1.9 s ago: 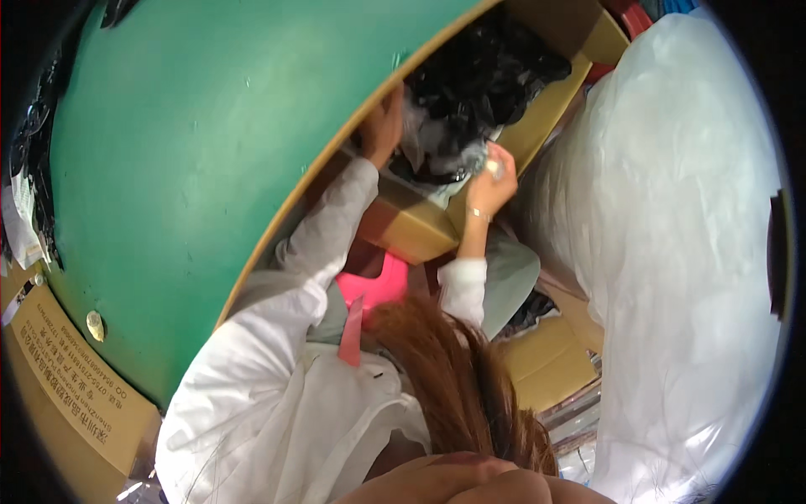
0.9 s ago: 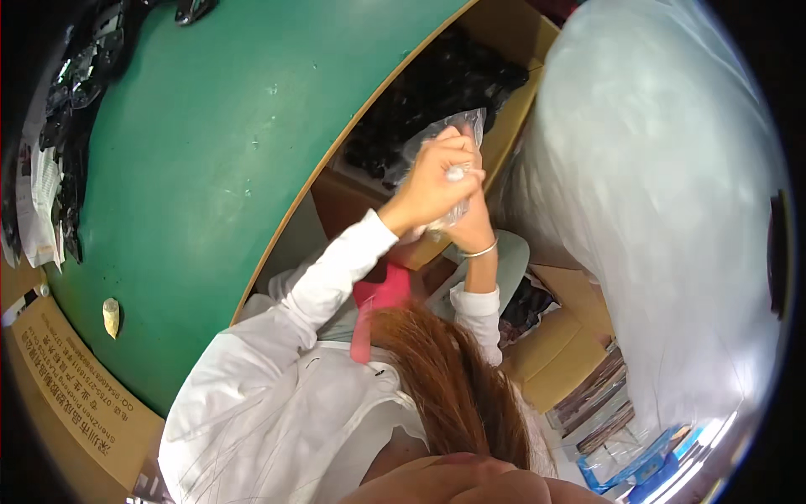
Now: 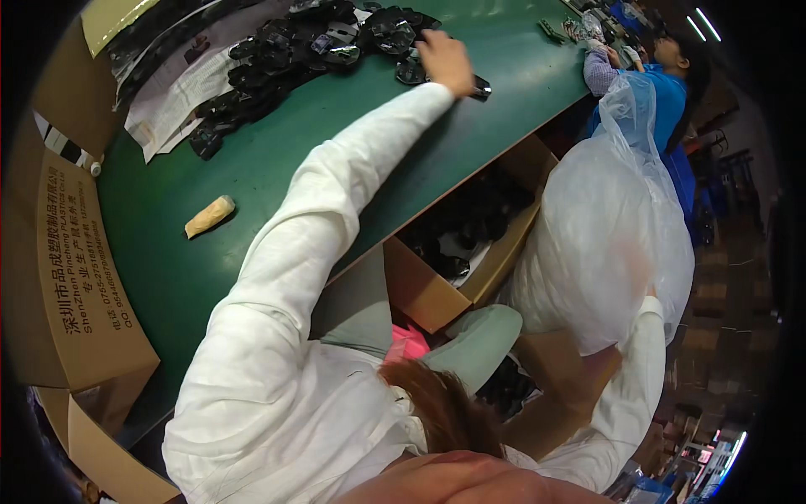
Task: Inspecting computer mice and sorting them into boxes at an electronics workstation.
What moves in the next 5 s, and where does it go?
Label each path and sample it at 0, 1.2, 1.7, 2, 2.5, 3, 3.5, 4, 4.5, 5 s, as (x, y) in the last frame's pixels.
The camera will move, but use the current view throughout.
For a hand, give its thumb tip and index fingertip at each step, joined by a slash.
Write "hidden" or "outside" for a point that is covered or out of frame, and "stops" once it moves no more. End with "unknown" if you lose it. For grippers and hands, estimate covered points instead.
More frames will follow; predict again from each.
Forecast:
black mouse top cover: (474, 86) (484, 212) (465, 233) (458, 249) (463, 306) (481, 316) (511, 322) (501, 344) (511, 367) (507, 358)
black mouse shell: hidden hidden hidden hidden (453, 262) (454, 267) (473, 273) (470, 314) (467, 358) (461, 342)
left hand: (474, 75)/(451, 52) (481, 199)/(477, 160) (454, 220)/(463, 189) (453, 239)/(464, 213) (465, 288)/(471, 292) (446, 262)/(445, 257) (461, 265)/(474, 259) (465, 334)/(470, 334) (467, 335)/(474, 336) (466, 327)/(478, 315)

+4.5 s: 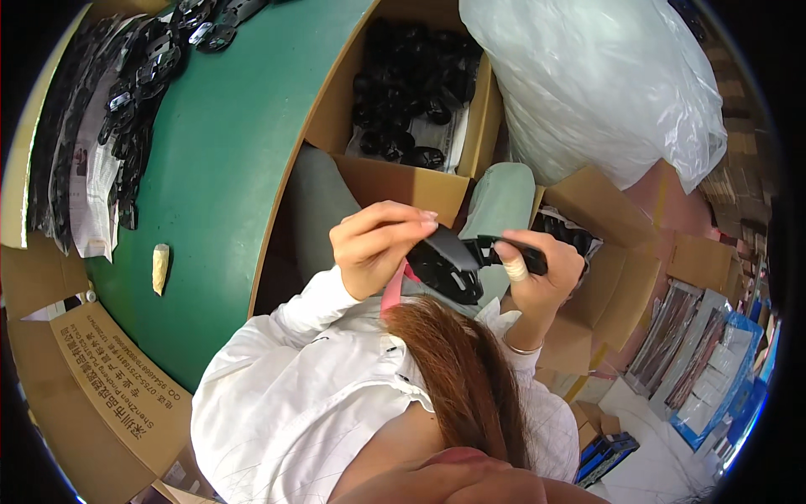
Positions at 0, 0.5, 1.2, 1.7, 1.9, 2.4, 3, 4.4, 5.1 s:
black mouse top cover: (506, 253) (502, 239) (479, 233) (476, 237) (474, 238) (462, 219) (449, 206) (436, 234) (428, 230)
black mouse shell: (443, 265) (437, 244) (445, 236) (445, 235) (445, 237) (447, 223) (440, 201) (436, 231) (428, 228)
left hand: (427, 236)/(434, 234) (430, 224)/(437, 202) (429, 212)/(437, 187) (422, 209)/(434, 211) (421, 210)/(428, 211) (422, 221)/(434, 196) (437, 219)/(416, 186) (435, 240)/(439, 207) (428, 229)/(433, 203)
right hand: (500, 243)/(506, 242) (495, 224)/(496, 222) (507, 212)/(485, 209) (506, 219)/(482, 218) (502, 226)/(477, 218) (459, 231)/(467, 207) (442, 222)/(443, 206) (436, 237)/(435, 219) (432, 232)/(430, 211)

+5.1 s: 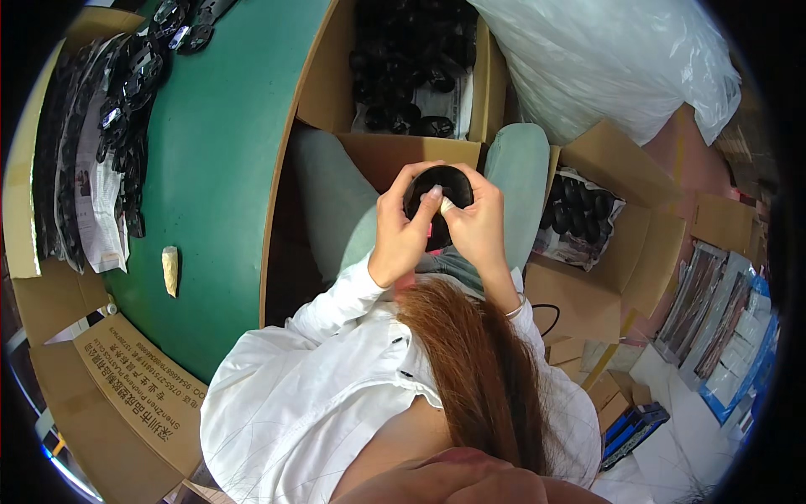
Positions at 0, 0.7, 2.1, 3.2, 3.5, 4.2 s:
black mouse top cover: (438, 199) (440, 209) (578, 235) (538, 227) stops
black mouse shell: (438, 197) (440, 209) (578, 235) (538, 227) stops
left hand: (438, 197)/(440, 169) (439, 204)/(446, 173) (602, 198)/(617, 242) (640, 147)/(672, 213) (640, 148)/(671, 212) (631, 152)/(656, 200)
right hand: (443, 201)/(438, 178) (437, 203)/(433, 182) (570, 237)/(580, 235) (542, 224)/(551, 220) (538, 222)/(546, 219) (536, 217)/(549, 211)

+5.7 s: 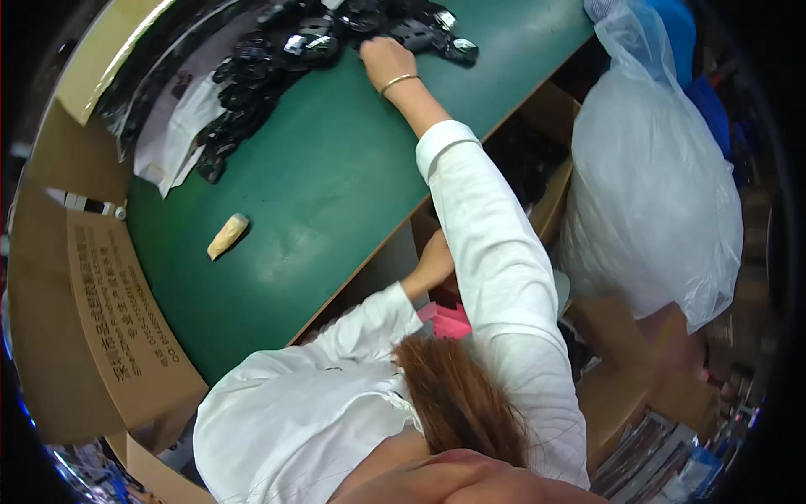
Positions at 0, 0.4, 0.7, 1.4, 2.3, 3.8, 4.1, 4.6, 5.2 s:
black mouse top cover: (371, 38) (514, 237) (556, 333) (567, 284) (522, 337) (524, 311) (521, 308) (516, 298) (516, 288)
black mouse shell: hidden (452, 192) (474, 209) (516, 274) (504, 330) (524, 311) (521, 308) (515, 300) (510, 291)
left hand: (465, 238)/(469, 233) (466, 206)/(460, 203) (480, 224)/(468, 219) (503, 281)/(517, 286) (458, 338)/(462, 346) (524, 321)/(543, 292) (524, 306)/(538, 286) (521, 295)/(529, 280) (511, 278)/(517, 267)
right hand: (365, 63)/(370, 52) (505, 247)/(514, 234) (552, 333)/(549, 334) (578, 282)/(581, 274) (521, 342)/(519, 324) (515, 309)/(529, 296) (516, 301)/(529, 292) (516, 299)/(525, 287) (513, 306)/(520, 298)

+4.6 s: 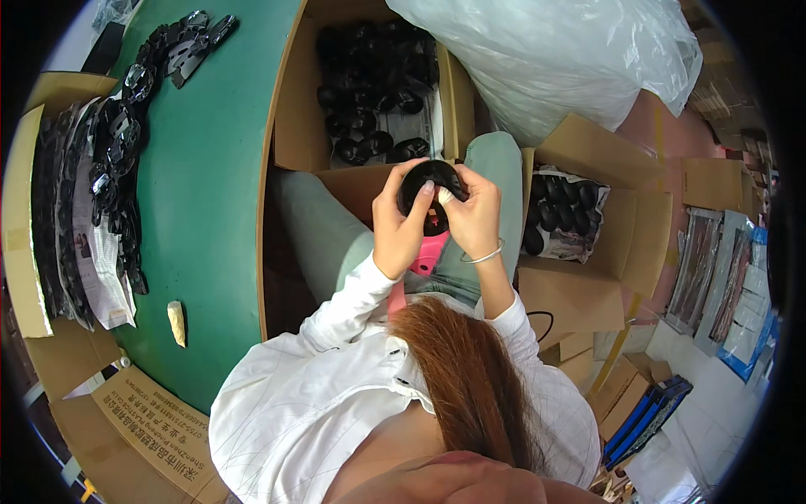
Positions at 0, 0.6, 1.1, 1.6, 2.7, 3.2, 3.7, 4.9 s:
black mouse top cover: (432, 194) (427, 184) (459, 186) (485, 171) (543, 246) (544, 247) (548, 242) hidden
black mouse shell: (432, 197) (424, 191) (455, 193) (485, 171) (543, 246) (544, 247) (548, 242) hidden
black mouse top cover: hidden hidden hidden hidden hidden hidden (109, 145) (508, 188)
left hand: (430, 190)/(428, 168) (406, 181)/(404, 166) (440, 192)/(441, 172) (466, 183)/(465, 174) (178, 64)/(170, 61) (153, 91)/(152, 81) (117, 130)/(117, 118) (381, 150)/(369, 136)
right hand: (436, 194)/(437, 175) (443, 202)/(444, 188) (465, 195)/(467, 186) (482, 202)/(498, 174) (541, 255)/(546, 238) (540, 241)/(546, 242) (543, 222)/(551, 223) (513, 174)/(496, 163)

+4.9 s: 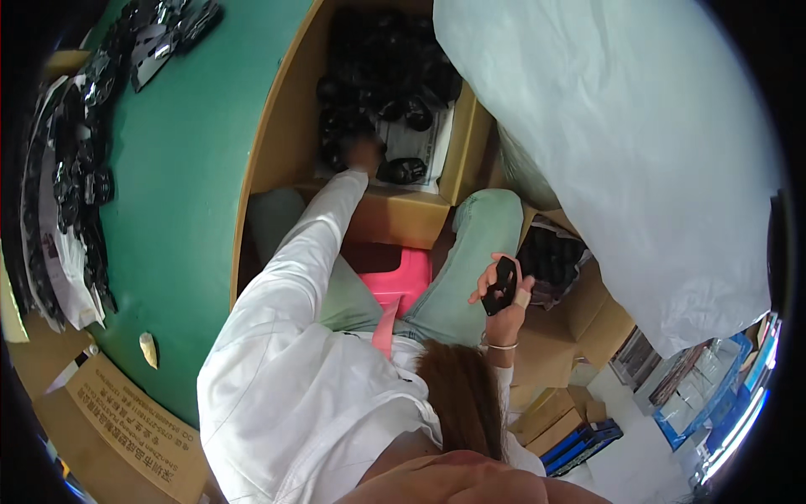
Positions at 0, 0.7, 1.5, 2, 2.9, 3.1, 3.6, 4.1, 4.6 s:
black mouse top cover: (500, 286) (502, 314) (459, 347) (408, 311) (442, 312) (442, 304) (438, 299) (433, 306) (419, 269)
black mouse shell: (363, 146) (423, 297) (437, 347) (409, 308) (442, 312) (442, 304) (438, 299) (432, 308) (414, 275)
left hand: (378, 153)/(369, 135) (419, 345)/(426, 231) (430, 380)/(428, 315) (413, 318)/(408, 264) (445, 327)/(461, 287) (444, 314)/(457, 280) (441, 303)/(452, 278) (436, 309)/(446, 289) (405, 273)/(405, 254)
right hand: (510, 275)/(497, 252) (526, 325)/(534, 308) (443, 374)/(464, 345) (405, 367)/(426, 348) (436, 302)/(448, 288) (440, 298)/(450, 284) (432, 291)/(440, 276) (430, 298)/(434, 281) (429, 287)/(433, 274)

